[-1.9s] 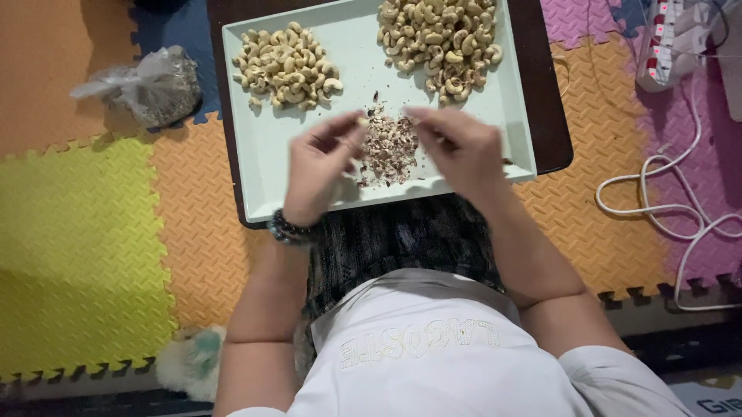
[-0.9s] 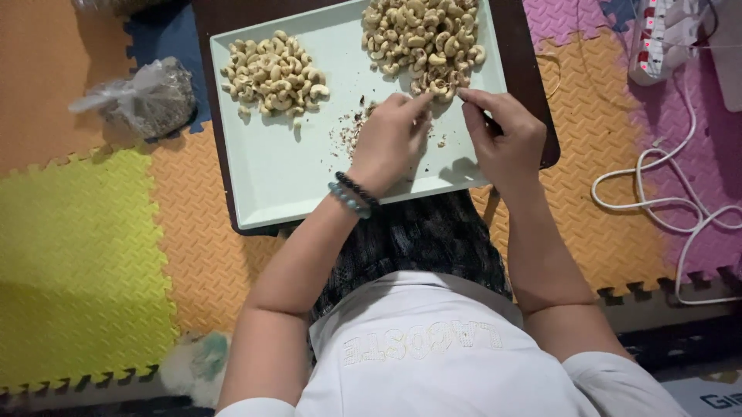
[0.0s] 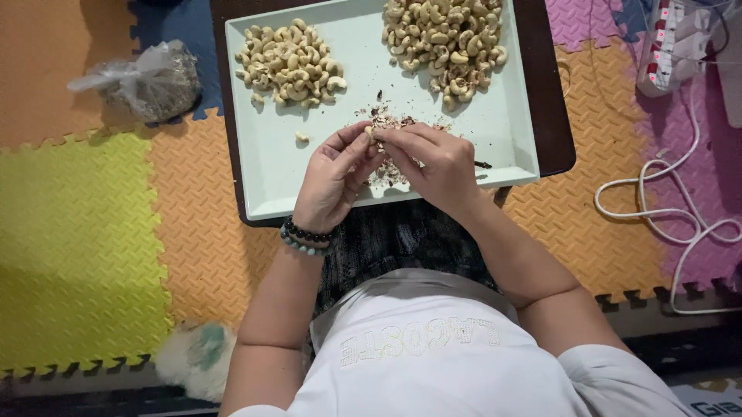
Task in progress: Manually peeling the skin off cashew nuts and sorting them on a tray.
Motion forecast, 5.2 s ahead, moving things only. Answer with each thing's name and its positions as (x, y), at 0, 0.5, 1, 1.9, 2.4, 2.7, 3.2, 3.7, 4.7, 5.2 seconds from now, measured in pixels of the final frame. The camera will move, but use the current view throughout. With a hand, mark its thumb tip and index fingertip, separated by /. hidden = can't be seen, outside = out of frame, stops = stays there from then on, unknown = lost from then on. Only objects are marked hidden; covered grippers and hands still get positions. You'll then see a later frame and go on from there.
small black-handled knife: (431, 153) (431, 153) (420, 153) (419, 149) (416, 151) (415, 152) (425, 144) stops

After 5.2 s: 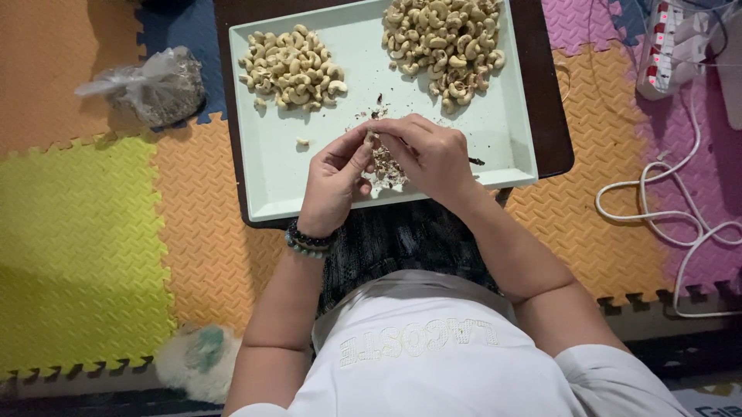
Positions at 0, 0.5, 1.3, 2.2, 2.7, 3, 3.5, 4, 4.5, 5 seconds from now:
small black-handled knife: (424, 147) (413, 151) (427, 148) (427, 149) (422, 147) (464, 136) (501, 124) (493, 123) (485, 127) (445, 141)
left hand: (366, 147)/(369, 126) (363, 145)/(363, 120) (365, 144)/(365, 129) (356, 138)/(366, 126) (365, 140)/(368, 129) (330, 109)/(323, 100) (400, 60)/(408, 60) (398, 85)/(410, 56) (406, 103)/(413, 109) (388, 125)/(393, 108)
right hand: (381, 132)/(371, 126) (376, 144)/(368, 124) (383, 140)/(367, 131) (382, 138)/(366, 129) (387, 136)/(377, 130) (434, 118)/(425, 107) (483, 110)/(478, 91) (473, 112)/(465, 91) (466, 112)/(461, 89) (417, 131)/(404, 115)

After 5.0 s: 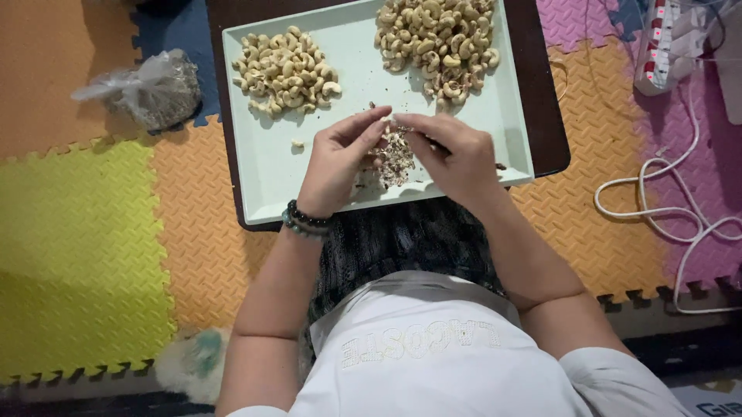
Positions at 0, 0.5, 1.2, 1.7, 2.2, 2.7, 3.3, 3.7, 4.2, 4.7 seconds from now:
small black-handled knife: (437, 142) (422, 152) (421, 155) (422, 157) (415, 157) (419, 145) (415, 149) (414, 151) (412, 154) (427, 154)
cashew nut with skin patches: (386, 119) (372, 135) (371, 139) (371, 141) (370, 143) (370, 139) (370, 132) stops
left hand: (381, 128)/(385, 111) (367, 139)/(369, 124) (368, 145)/(372, 130) (368, 145)/(372, 130) (365, 144)/(371, 133) (361, 140)/(366, 128) (366, 141)/(363, 130) stops
right hand: (409, 133)/(396, 117) (392, 149)/(381, 134) (389, 156)/(380, 138) (387, 152)/(378, 135) (381, 147)/(370, 133) (392, 129)/(379, 116) (385, 140)/(373, 125) (383, 142)/(372, 125) (381, 144)/(373, 129) (381, 141)/(371, 132)

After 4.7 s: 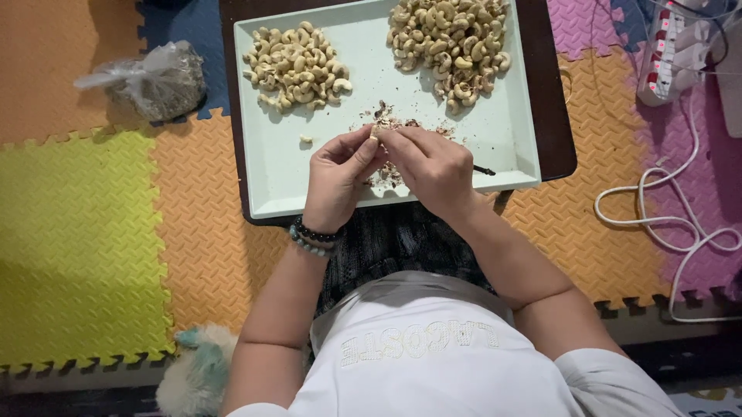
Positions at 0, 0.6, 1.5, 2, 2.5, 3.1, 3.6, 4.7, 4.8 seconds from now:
small black-handled knife: (435, 154) (420, 151) (425, 150) (499, 132) (505, 128) (438, 146) (422, 153) stops
cashew nut with skin patches: hidden hidden hidden hidden hidden (391, 123) (380, 130) stops
left hand: (375, 141)/(371, 128) (367, 138)/(368, 118) (388, 148)/(374, 130) (311, 85)/(310, 66) (410, 66)/(406, 57) (390, 127)/(393, 115) (378, 142)/(376, 135) stops
right hand: (389, 141)/(379, 131) (390, 136)/(382, 124) (393, 134)/(384, 124) (474, 113)/(469, 100) (483, 113)/(481, 96) (407, 133)/(400, 121) (392, 139)/(383, 120) stops

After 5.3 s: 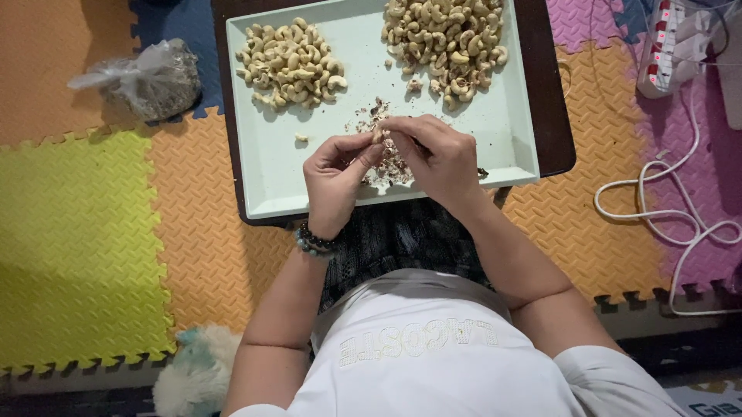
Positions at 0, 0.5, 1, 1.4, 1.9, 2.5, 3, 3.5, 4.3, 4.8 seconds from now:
left hand: (383, 146)/(372, 137) (381, 145)/(370, 135) (381, 143)/(369, 134) (379, 142)/(370, 133) (377, 142)/(362, 120) (372, 144)/(363, 121) (375, 147)/(363, 126) (376, 148)/(362, 131) (369, 140)/(371, 129) (360, 130)/(354, 114)
right hand: (395, 128)/(383, 119) (396, 128)/(385, 124) (391, 134)/(382, 126) (390, 135)/(380, 131) (386, 137)/(378, 129) (387, 137)/(376, 130) (384, 142)/(374, 135) (384, 140)/(373, 135) (389, 141)/(375, 135) (403, 126)/(389, 118)

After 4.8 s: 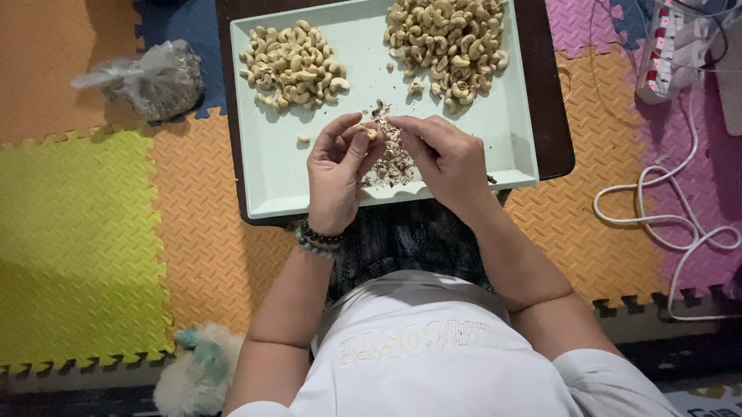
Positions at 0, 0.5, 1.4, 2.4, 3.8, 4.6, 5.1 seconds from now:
small black-handled knife: (432, 151) (425, 155) (440, 148) (432, 152) (438, 151) (442, 151) (469, 149)
small pale cashew nut: (303, 138) (303, 138) (303, 138) (303, 138) (386, 130) (384, 138) hidden
left hand: (362, 132)/(357, 116) (375, 141)/(368, 114) (376, 145)/(375, 133) (382, 148)/(369, 126) (387, 140)/(365, 96) (383, 149)/(350, 95) (345, 110)/(336, 76)
right hand: (405, 128)/(392, 120) (388, 140)/(380, 129) (396, 132)/(378, 123) (396, 137)/(381, 126) (401, 136)/(396, 129) (403, 136)/(392, 130) (423, 127)/(414, 125)

